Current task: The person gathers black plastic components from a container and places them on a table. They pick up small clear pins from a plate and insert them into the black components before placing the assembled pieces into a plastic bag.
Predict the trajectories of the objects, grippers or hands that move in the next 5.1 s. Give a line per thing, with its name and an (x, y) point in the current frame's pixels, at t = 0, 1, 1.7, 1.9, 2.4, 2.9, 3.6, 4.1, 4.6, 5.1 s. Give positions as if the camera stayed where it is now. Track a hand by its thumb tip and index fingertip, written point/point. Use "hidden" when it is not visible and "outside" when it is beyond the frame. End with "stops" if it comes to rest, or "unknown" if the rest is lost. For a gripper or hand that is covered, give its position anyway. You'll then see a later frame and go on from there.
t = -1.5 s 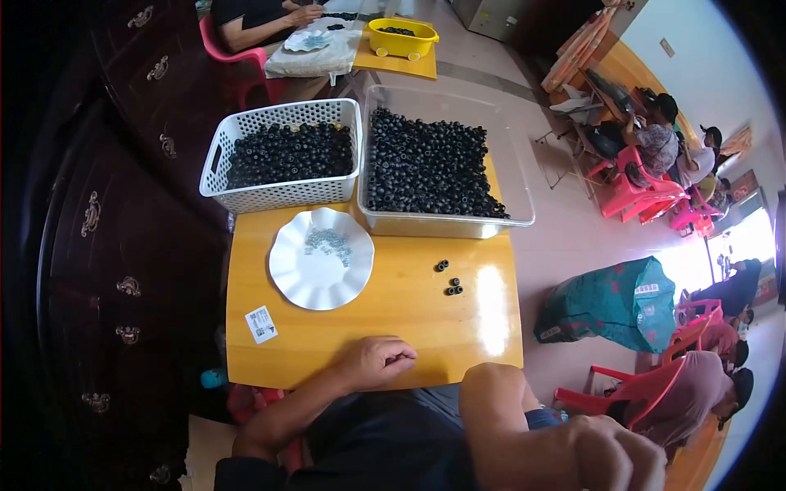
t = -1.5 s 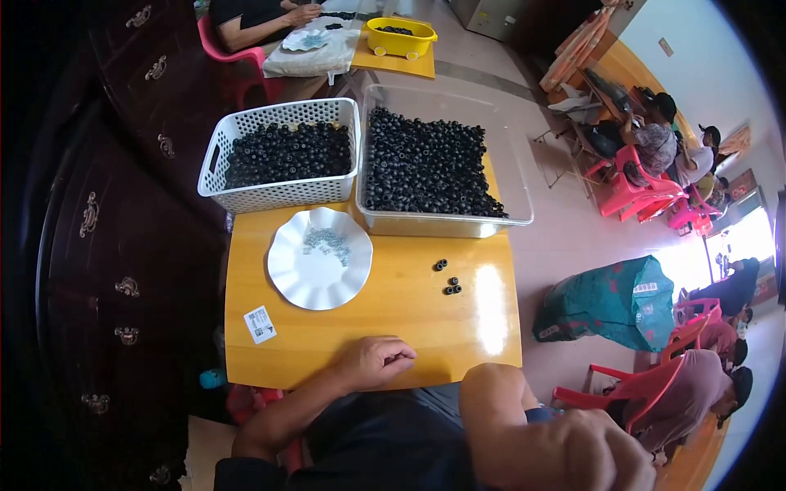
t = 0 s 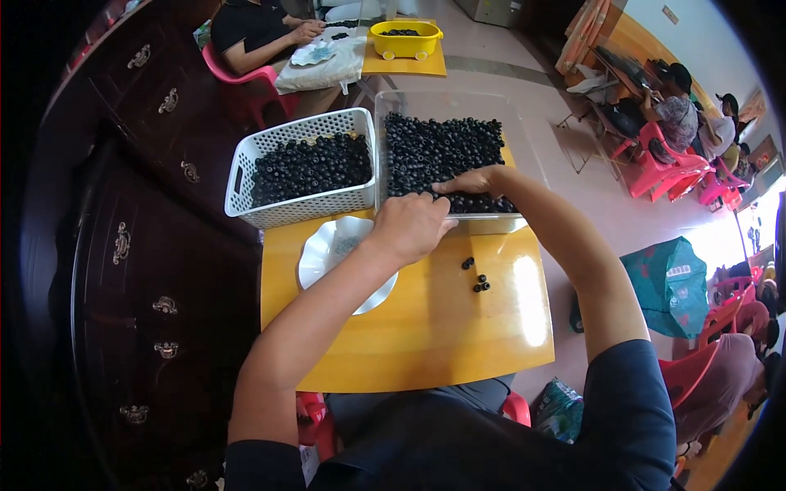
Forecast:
handful of black plastic components: hidden (456, 191) (487, 142) (496, 232) (459, 309) (454, 304) (446, 298) (441, 293) (459, 285) (468, 294)
left hand: (451, 222)/(435, 212) (465, 209)/(435, 182) (500, 148)/(497, 120) (506, 238)/(511, 203) (456, 295)/(462, 280) (448, 276)/(451, 262) (414, 284)/(422, 269) (421, 297)/(424, 278) (461, 332)/(450, 289) (463, 339)/(452, 284)
right hand: (430, 188)/(443, 198) (440, 178)/(433, 189) (490, 121)/(468, 119) (498, 195)/(473, 183) (467, 286)/(455, 283) (456, 281)/(450, 268) (467, 301)/(469, 275) (436, 317)/(455, 280) (445, 337)/(464, 300) (461, 334)/(484, 298)

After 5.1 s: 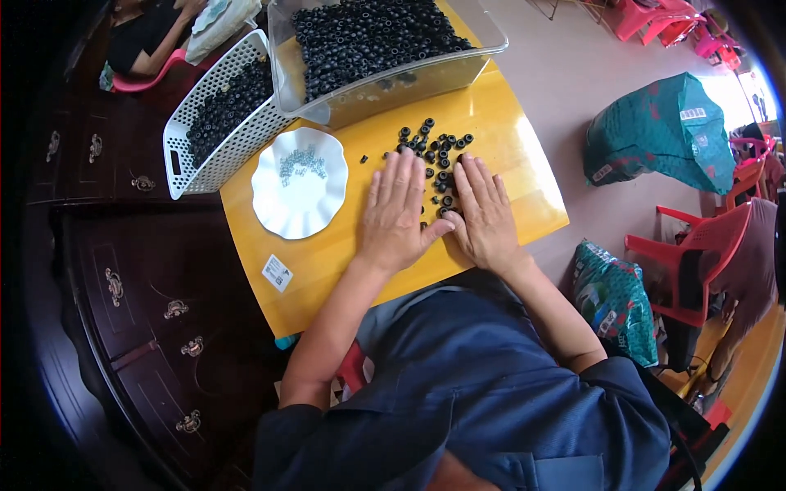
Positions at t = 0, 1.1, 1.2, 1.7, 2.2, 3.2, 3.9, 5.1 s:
handful of black plastic components: (438, 166) (424, 172) (423, 172) (413, 176) (416, 174) (412, 169) (415, 164) (417, 172)
left hand: (450, 219)/(414, 159) (426, 228)/(387, 170) (427, 236)/(389, 179) (407, 236)/(365, 191) (343, 201)/(301, 167) (326, 179)/(314, 155) (325, 178)/(320, 165) (421, 250)/(388, 202)
right hand: (446, 214)/(461, 165) (437, 225)/(461, 159) (427, 231)/(448, 164) (421, 202)/(440, 144) (427, 181)/(442, 127) (417, 219)/(423, 156) (399, 243)/(403, 176) (460, 244)/(453, 203)

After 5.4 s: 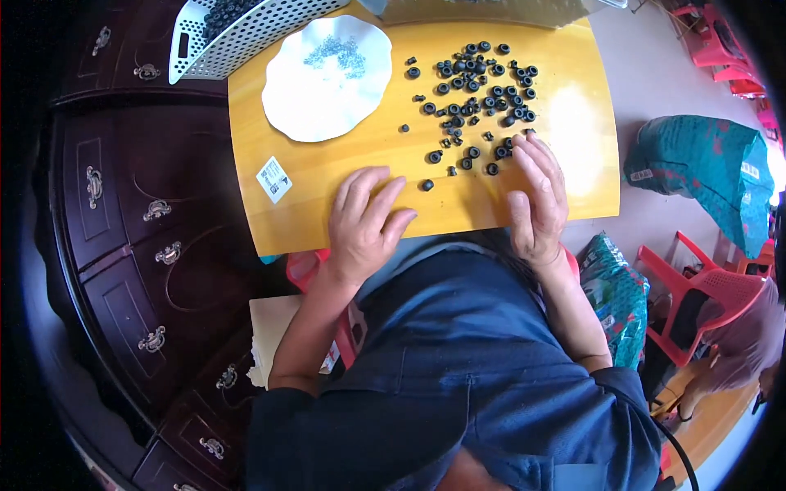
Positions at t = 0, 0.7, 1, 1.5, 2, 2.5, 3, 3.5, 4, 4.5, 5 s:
pinch of small clear pins: hidden hidden hidden (331, 58) (344, 70) (342, 71) (340, 71) (341, 72) (324, 76) (455, 115) (496, 136)
left hand: (412, 212)/(401, 177) (426, 180)/(423, 165) (396, 166)/(389, 147) (338, 83)/(300, 50) (354, 79)/(346, 63) (346, 77)/(340, 67) (345, 78)/(338, 68) (341, 79)/(339, 68) (330, 74)/(332, 65) (452, 113)/(458, 104) (451, 112)/(458, 103)
right hand: (511, 188)/(515, 150) (507, 183)/(506, 157) (507, 185)/(508, 158) (509, 184)/(505, 158) (506, 186)/(504, 159) (477, 186)/(488, 140) (471, 171)/(484, 130) (490, 166)/(494, 135) (486, 201)/(485, 190) (472, 203)/(471, 192) (467, 199)/(466, 188)

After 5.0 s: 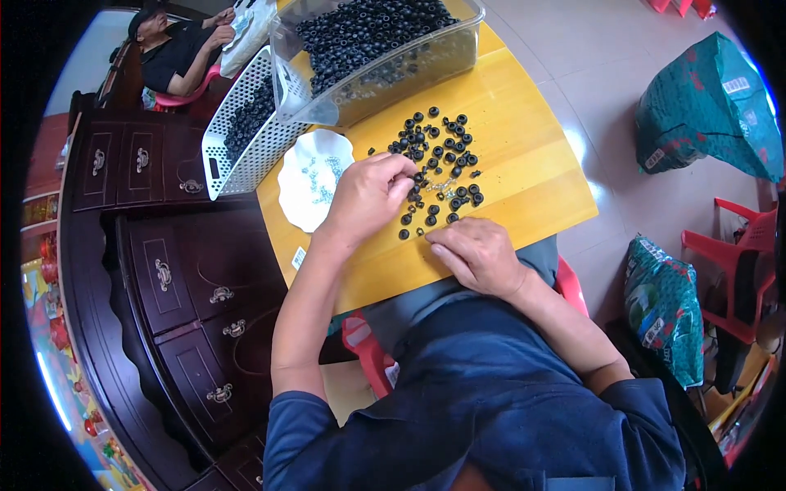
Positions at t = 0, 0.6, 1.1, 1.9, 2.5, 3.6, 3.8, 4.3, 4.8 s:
small clear pin: hidden hidden (416, 187) (404, 255) (432, 242) hidden hidden hidden hidden
left hand: (408, 181)/(411, 172) (435, 197)/(429, 192) (410, 193)/(407, 191) (400, 255)/(397, 255) (424, 245)/(421, 240) (418, 241)/(415, 228) (414, 242)/(410, 228) (422, 232)/(418, 225) (416, 234)/(420, 224)
right hand: (438, 249)/(435, 240) (441, 245)/(438, 237) (460, 221)/(456, 214) (450, 217)/(443, 205) (457, 235)/(452, 212) (461, 236)/(466, 221) (465, 229)/(467, 212) (467, 225)/(458, 211) (464, 228)/(453, 216)

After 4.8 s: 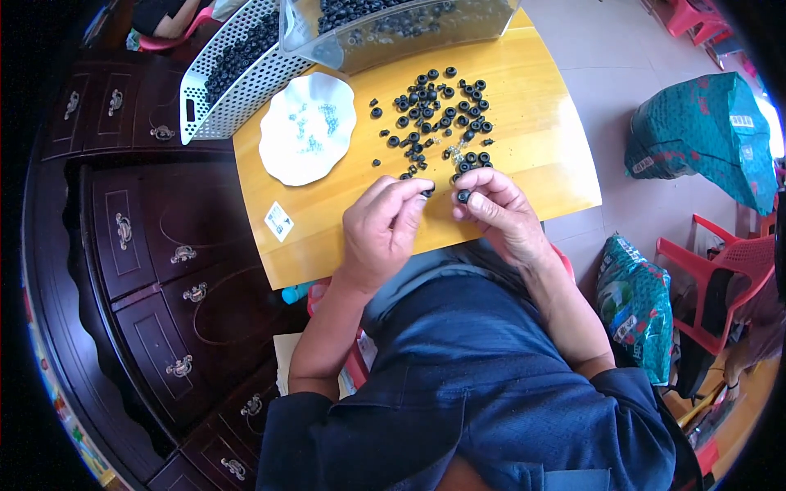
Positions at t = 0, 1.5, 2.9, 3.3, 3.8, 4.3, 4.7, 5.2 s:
round black plastic cap: (463, 196) (478, 362) hidden hidden hidden hidden hidden hidden
small black plastic plug: (426, 194) (471, 359) hidden hidden hidden hidden hidden hidden
left hand: (418, 196)/(425, 185) (464, 369)/(474, 364) (248, 126)/(242, 106) (339, 164)/(337, 149) (435, 157)/(437, 154) (448, 143)/(448, 141) (457, 147)/(458, 143) (459, 148)/(451, 146)
right hand: (473, 196)/(460, 182) (496, 356)/(478, 317) (498, 153)/(494, 135) (486, 152)/(478, 138) (519, 146)/(515, 143) (511, 148)/(508, 135) stops

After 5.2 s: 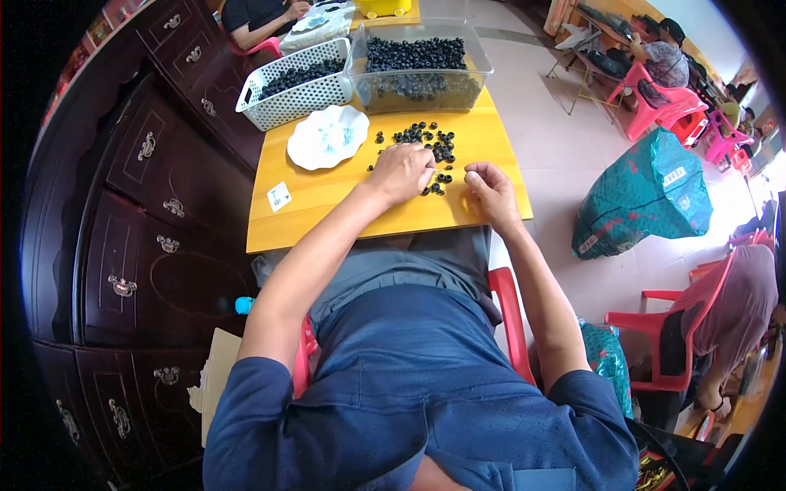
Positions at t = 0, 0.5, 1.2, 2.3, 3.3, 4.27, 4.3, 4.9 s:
round black plastic cap: hidden hidden hidden hidden hidden (427, 187) (429, 186) (443, 179)
left hand: (430, 170)/(425, 168) (425, 198)/(420, 195) (416, 196)/(412, 197) (410, 198)/(415, 208) (419, 205)/(420, 212) (415, 187)/(412, 185) (414, 186)/(409, 185) (402, 201)/(398, 202)
right hand: (468, 175)/(465, 172) (435, 193)/(433, 203) (426, 196)/(426, 203) (426, 196)/(430, 196) (469, 163)/(460, 162) (437, 183)/(427, 180) (439, 182)/(428, 179) (454, 176)/(446, 174)

